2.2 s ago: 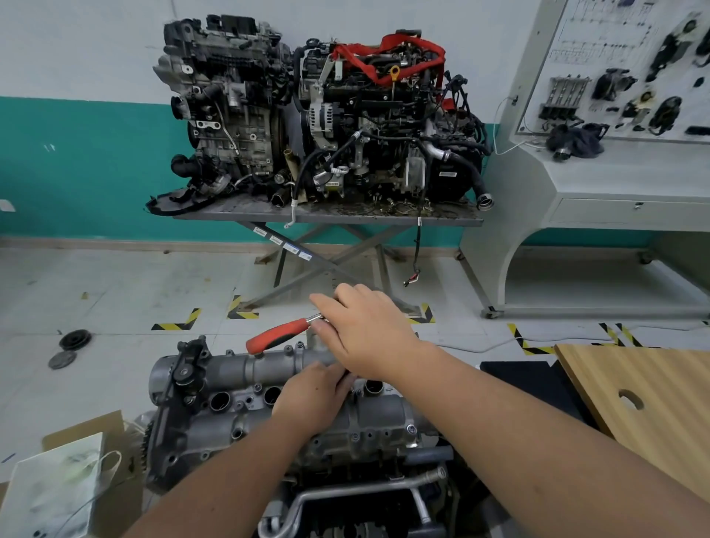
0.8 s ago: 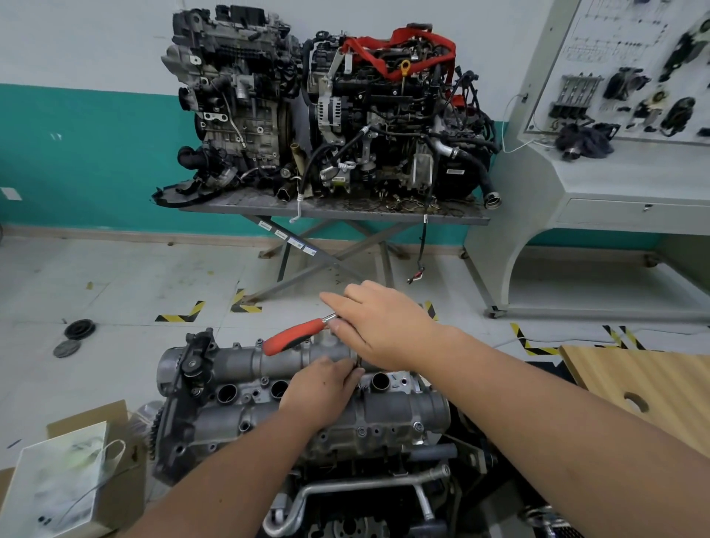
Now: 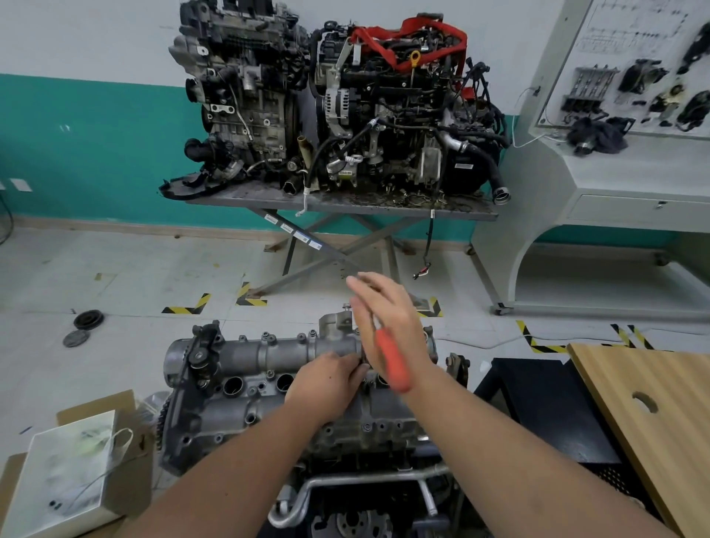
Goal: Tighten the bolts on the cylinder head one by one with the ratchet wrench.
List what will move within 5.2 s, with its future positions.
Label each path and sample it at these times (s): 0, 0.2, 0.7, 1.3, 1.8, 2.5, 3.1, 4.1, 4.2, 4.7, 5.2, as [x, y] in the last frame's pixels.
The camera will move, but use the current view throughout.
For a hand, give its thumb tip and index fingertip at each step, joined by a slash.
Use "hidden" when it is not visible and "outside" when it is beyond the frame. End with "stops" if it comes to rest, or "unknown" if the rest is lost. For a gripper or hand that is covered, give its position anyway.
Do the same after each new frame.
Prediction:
red-handled ratchet wrench: [382, 336] [331, 341] [310, 315] [418, 299] [330, 333] [319, 328] [340, 345] [343, 347] [343, 346] [333, 318] [322, 299]
steel socket extension bar: hidden hidden hidden [365, 334] hidden hidden hidden hidden hidden [367, 349] [368, 346]
left hand: [361, 365]/[352, 374] [366, 362]/[361, 368] [364, 359]/[354, 372] [365, 361]/[353, 374] [364, 360]/[354, 366] [363, 360]/[349, 373] [364, 360]/[360, 360] [367, 369]/[372, 355] [365, 370]/[369, 359] [366, 369]/[351, 374] [367, 362]/[351, 378]
right hand: [351, 296]/[345, 275] [360, 315]/[344, 300] [333, 302]/[333, 288] [368, 277]/[371, 282] [356, 312]/[343, 292] [333, 311]/[320, 288] [331, 331]/[356, 322] [333, 301]/[354, 312] [333, 300]/[354, 312] [354, 295]/[372, 305] [328, 307]/[358, 319]

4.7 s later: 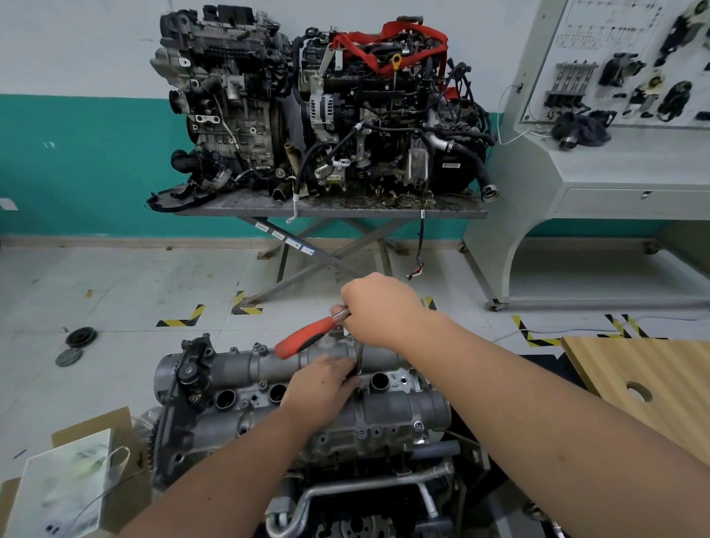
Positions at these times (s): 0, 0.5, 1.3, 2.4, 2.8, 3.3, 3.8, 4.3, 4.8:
red-handled ratchet wrench: [322, 326] [309, 308] [297, 318] [321, 289] [411, 298] [314, 328] [314, 286] [404, 317] [322, 307]
steel socket extension bar: [358, 355] [359, 353] [355, 355] [361, 341] [356, 340] [355, 348] [354, 358] [352, 358] [367, 330]
left hand: [359, 375]/[344, 381] [360, 368]/[344, 385] [358, 369]/[343, 385] [360, 369]/[346, 382] [358, 368]/[344, 383] [359, 367]/[349, 373] [342, 274]/[345, 294] [396, 320]/[376, 315] [352, 283]/[387, 292]
right hand: [342, 302]/[359, 311] [316, 316]/[347, 326] [315, 300]/[334, 323] [345, 302]/[342, 299] [353, 291]/[357, 286] [343, 312]/[338, 295] [323, 306]/[323, 303] [346, 361]/[358, 369] [361, 370]/[357, 376]

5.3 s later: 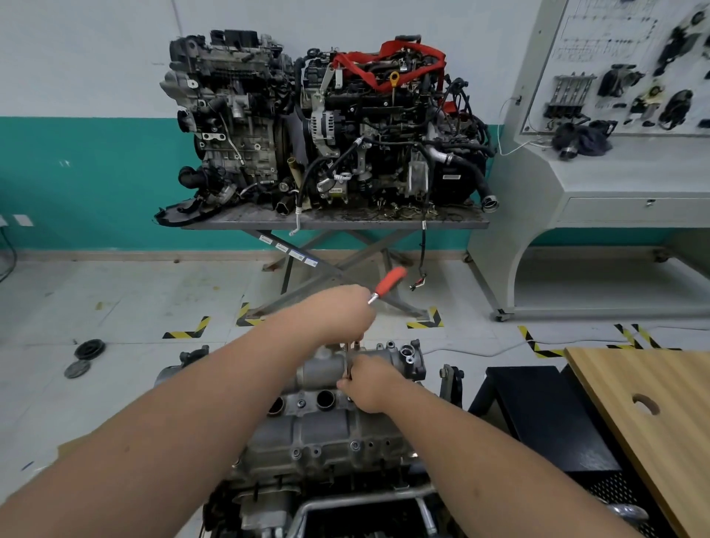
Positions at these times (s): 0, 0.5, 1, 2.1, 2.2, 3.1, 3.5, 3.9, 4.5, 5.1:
red-handled ratchet wrench: [378, 293] [315, 330] [357, 288] [341, 291] [355, 291] [306, 307] [359, 290] [384, 349] [314, 303] [334, 290]
steel socket extension bar: [348, 362] [357, 335] [347, 356] [348, 358] [346, 360] [350, 350] [343, 361] [348, 356] [355, 349] [344, 357]
left hand: [369, 304]/[364, 316] [337, 293]/[370, 296] [358, 309]/[360, 322] [356, 306]/[361, 317] [358, 314]/[358, 326] [329, 296]/[358, 315] [353, 305]/[355, 314] [385, 329]/[355, 332] [338, 296]/[356, 305] [348, 303]/[353, 316]

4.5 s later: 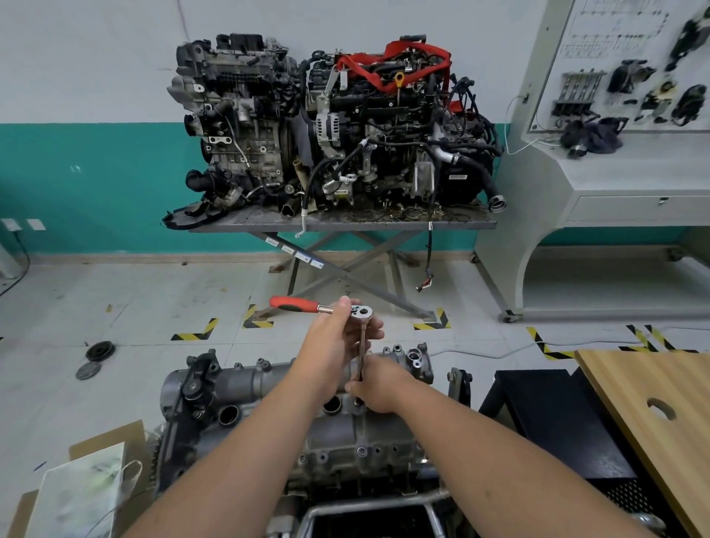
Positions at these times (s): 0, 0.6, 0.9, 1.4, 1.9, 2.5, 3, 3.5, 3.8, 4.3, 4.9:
red-handled ratchet wrench: [319, 307] [339, 294] [401, 327] [313, 328] [374, 295] [336, 351] [351, 296] [403, 346] [336, 355] [358, 292] [331, 348]
steel socket extension bar: [362, 353] [351, 362] [355, 376] [361, 355] [357, 364] stops
left hand: [344, 300]/[363, 309] [354, 307]/[359, 320] [392, 326]/[364, 334] [343, 298]/[378, 313] [375, 303]/[375, 322] [358, 300]/[373, 300] [363, 310]/[364, 316] [392, 335]/[362, 335] [355, 300]/[367, 301] [363, 305]/[367, 317] [349, 298]/[365, 297]

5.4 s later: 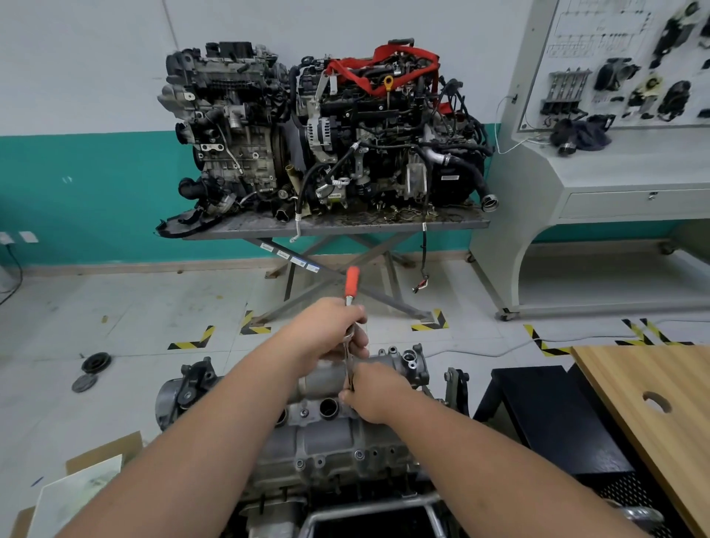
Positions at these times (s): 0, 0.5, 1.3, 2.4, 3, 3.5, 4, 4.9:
red-handled ratchet wrench: [351, 297] [393, 354] [349, 302] [345, 298] [342, 293] [361, 292] [454, 289] outside
steel socket extension bar: [349, 366] [349, 368] [348, 371] [355, 375] [362, 372] [372, 375] hidden hidden
left hand: [361, 310]/[364, 321] [384, 342]/[356, 344] [359, 321]/[359, 329] [366, 306]/[368, 321] [358, 313]/[373, 310] [380, 316]/[392, 314] [469, 320]/[475, 323] outside
right hand: [343, 388]/[352, 380] [345, 383]/[349, 377] [341, 392]/[352, 389] [348, 394]/[354, 388] [352, 386]/[357, 387] [361, 382]/[365, 381] [419, 372]/[419, 378] outside

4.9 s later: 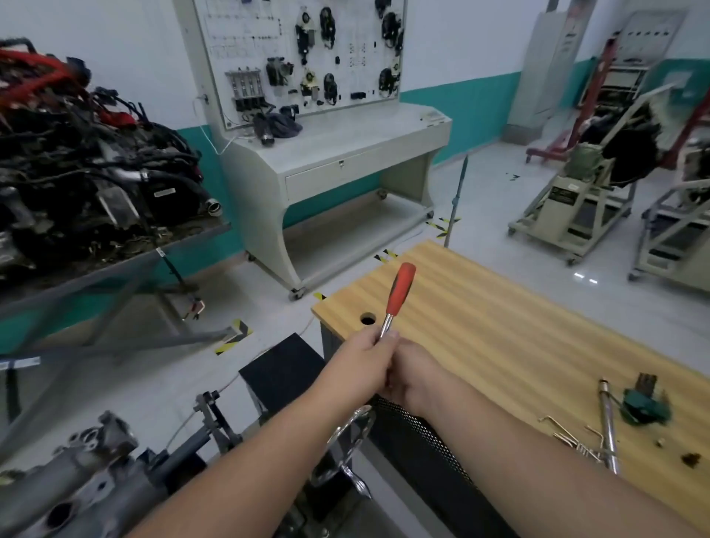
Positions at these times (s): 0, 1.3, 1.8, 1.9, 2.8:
red-handled ratchet wrench: [392, 312] [546, 354] [544, 331] [533, 343] [479, 400]
steel socket extension bar: hidden [490, 322] [451, 313] [449, 319] [474, 370]
left hand: [400, 332]/[404, 349] [486, 328]/[469, 343] [446, 317]/[445, 338] [440, 330]/[449, 338] [466, 379]/[466, 377]
right hand: [373, 343]/[364, 347] [520, 310]/[503, 307] [528, 296]/[518, 292] [525, 312]/[515, 305] [489, 381]/[490, 382]

